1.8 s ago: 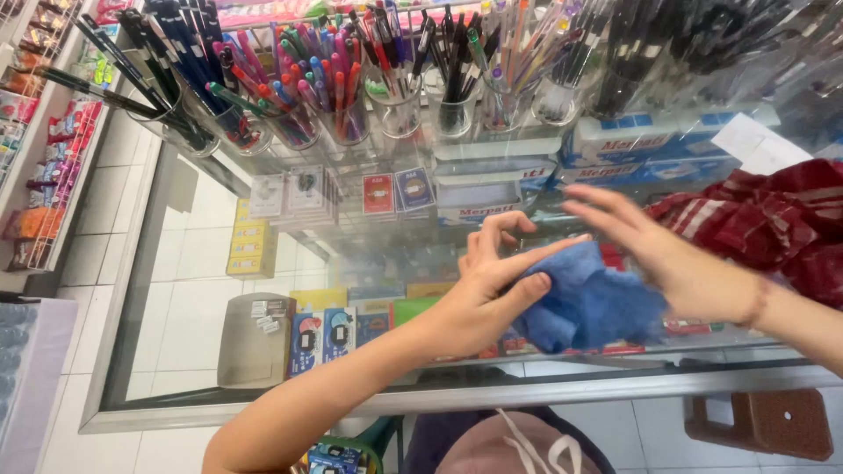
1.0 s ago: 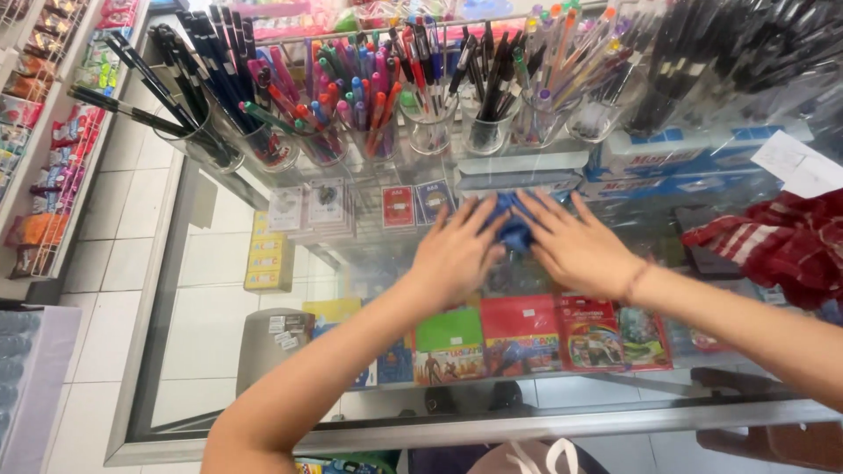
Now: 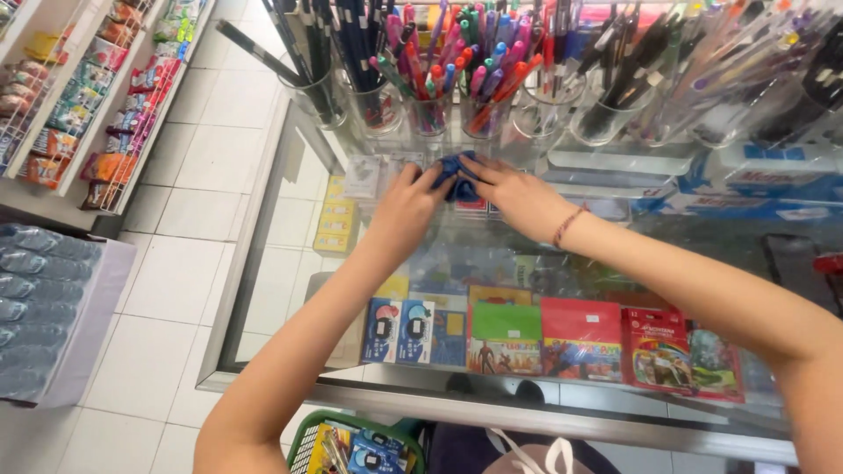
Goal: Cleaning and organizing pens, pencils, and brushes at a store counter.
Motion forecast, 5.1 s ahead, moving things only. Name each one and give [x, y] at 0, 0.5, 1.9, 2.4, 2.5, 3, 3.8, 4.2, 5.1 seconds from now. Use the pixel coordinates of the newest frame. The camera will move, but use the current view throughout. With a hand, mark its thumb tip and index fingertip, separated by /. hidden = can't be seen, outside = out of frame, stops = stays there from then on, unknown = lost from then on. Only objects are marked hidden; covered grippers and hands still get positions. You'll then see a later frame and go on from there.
blue cloth: [457, 176] [431, 327] [397, 351] stops
clear cup of dark blue pencils: [371, 86] [371, 86] [374, 72] [385, 91] [387, 108] [396, 158] [540, 190] [686, 181] [732, 172]
clear cup packed with colorful pens: [487, 95] [487, 95] [495, 87] [505, 94] [505, 103] [524, 162] [665, 210] [820, 203] outside
clear cup of pink, orange and green pens: [425, 92] [425, 92] [425, 92] [425, 92] [425, 92] [425, 92] [425, 92] [425, 92] [444, 77]
left hand: [425, 205]/[449, 174] [399, 347]/[423, 319] [361, 112]/[371, 78] [373, 128]/[380, 120] [376, 140]/[383, 129] [386, 195]/[398, 182] [498, 238]/[526, 222] [632, 214]/[659, 203] [425, 123]/[432, 96]
right hand: [504, 198]/[471, 181] [479, 328]/[434, 312] [507, 132]/[500, 96] [502, 123]/[498, 103] [501, 130]/[498, 118] [526, 194]/[513, 182] [667, 265]/[660, 244] [780, 248]/[790, 226] [708, 229]/[728, 224]

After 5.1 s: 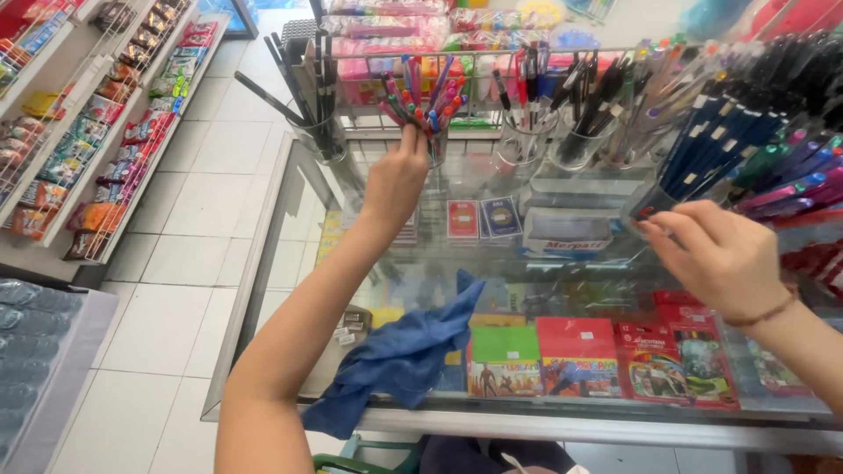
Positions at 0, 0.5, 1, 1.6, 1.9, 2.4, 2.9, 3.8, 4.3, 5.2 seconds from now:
blue cloth: [399, 358] [399, 358] [399, 358] [399, 358] [399, 358] [399, 358] [399, 358] [393, 339] [425, 310] [335, 144]
clear cup of pink, orange and green pens: [424, 121] [498, 198] [503, 229] [649, 287] [724, 287] [768, 276] [788, 277] hidden hidden hidden
clear cup of black brushes: [316, 125] [316, 125] [316, 125] [300, 135] [411, 186] [626, 250] [689, 256] [657, 253] stops
left hand: [409, 160]/[415, 137] [469, 233]/[481, 213] [345, 178]/[350, 151] [299, 149]/[291, 136] [414, 208]/[404, 196] [578, 268]/[593, 249] [668, 276]/[684, 243] [342, 372]/[372, 339] [418, 354]/[418, 304] [315, 168]/[318, 168]
right hand: [648, 228]/[661, 222] [511, 257]/[492, 227] [520, 269]/[510, 250] [665, 337]/[654, 312] [734, 332]/[736, 306] [753, 313]/[780, 294] [756, 320]/[777, 305] [457, 345]/[406, 329] [454, 362]/[436, 310] [351, 171]/[343, 150]

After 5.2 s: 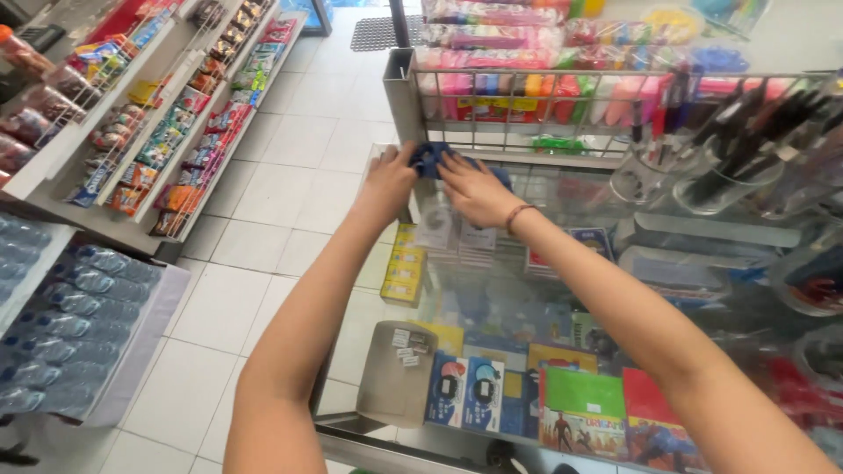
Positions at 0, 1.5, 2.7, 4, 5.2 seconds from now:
blue cloth: [432, 159] [491, 161] [542, 150] outside [401, 431]
left hand: [410, 183]/[412, 182] [475, 174]/[479, 155] [525, 159]/[530, 143] outside [350, 471]/[388, 425]
right hand: [447, 190]/[439, 165] [516, 180]/[498, 169] [554, 174]/[554, 170] outside [459, 455]/[425, 435]

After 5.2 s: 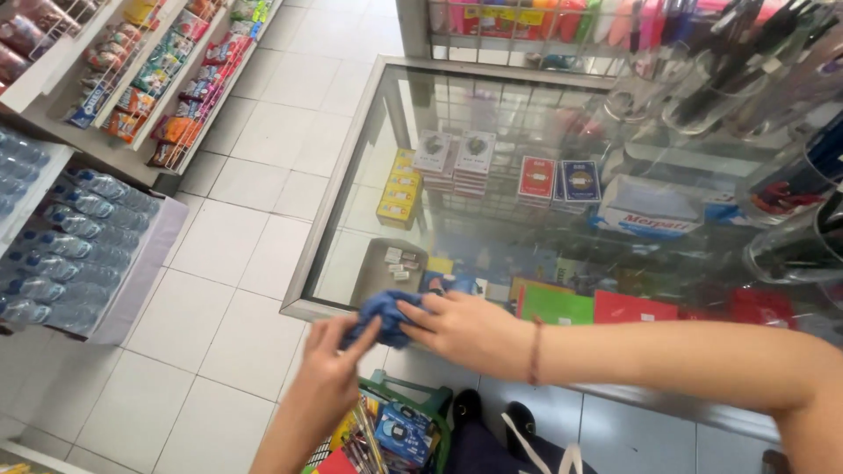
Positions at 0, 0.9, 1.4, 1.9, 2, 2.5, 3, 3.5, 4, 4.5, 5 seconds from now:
blue cloth: [387, 317] [500, 273] [575, 115] [555, 324] [570, 351] outside outside outside hidden hidden hidden
red striped cloth: hidden hidden hidden outside outside outside outside outside outside [615, 317] [531, 293]
left hand: [338, 355]/[375, 317] [468, 307]/[495, 270] [557, 120]/[576, 100] [500, 336]/[553, 319] [512, 358]/[561, 346] [738, 454]/[794, 432] [637, 355]/[655, 310] [642, 352]/[659, 309] [807, 471]/[819, 360] [577, 290]/[581, 277] [456, 233]/[453, 194]
right hand: [440, 344]/[409, 326] [540, 316]/[518, 278] [583, 136]/[584, 115] [600, 375]/[573, 345] [615, 401]/[579, 371] outside outside outside outside outside [692, 283]/[678, 248]

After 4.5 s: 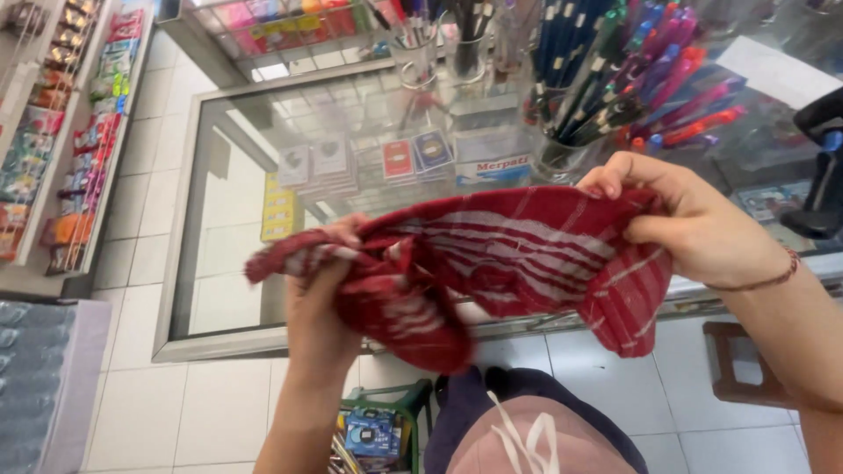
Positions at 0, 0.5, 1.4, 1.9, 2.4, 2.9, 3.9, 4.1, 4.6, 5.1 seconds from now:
red striped cloth: [481, 263] [415, 269] [372, 229] [382, 269] [356, 181] [325, 96] [291, 294] [248, 221] [240, 287] [356, 244]
left hand: [346, 254]/[345, 242] [274, 240]/[252, 206] [325, 253]/[297, 155] [294, 272]/[250, 220] [341, 205]/[341, 167] [312, 109]/[311, 80] [267, 334]/[272, 297] [235, 250]/[229, 212] [226, 325]/[217, 289] [367, 276]/[366, 235]
right hand: [629, 242]/[615, 208] [485, 213]/[466, 188] [360, 193]/[329, 154] [418, 269]/[373, 221] [382, 214]/[358, 184] [334, 121]/[319, 93] [342, 317]/[290, 316] [287, 235]/[248, 229] [299, 279]/[243, 295] [430, 265]/[389, 252]

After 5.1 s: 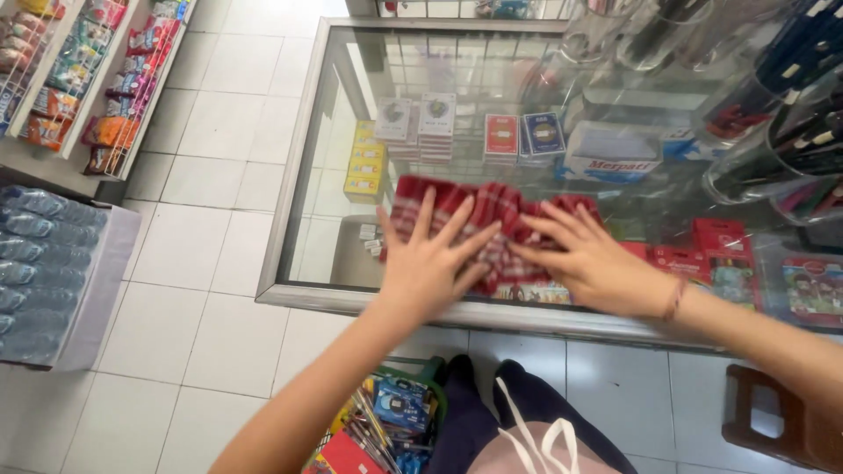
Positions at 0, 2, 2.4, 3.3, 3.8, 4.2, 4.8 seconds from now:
red striped cloth: [490, 234] outside outside hidden hidden hidden hidden
clear cup of pink, orange and green pens: [810, 200] [810, 200] outside outside outside outside outside
left hand: [486, 269]/[496, 225] outside outside outside outside outside outside
right hand: [553, 272]/[511, 247] outside outside unknown

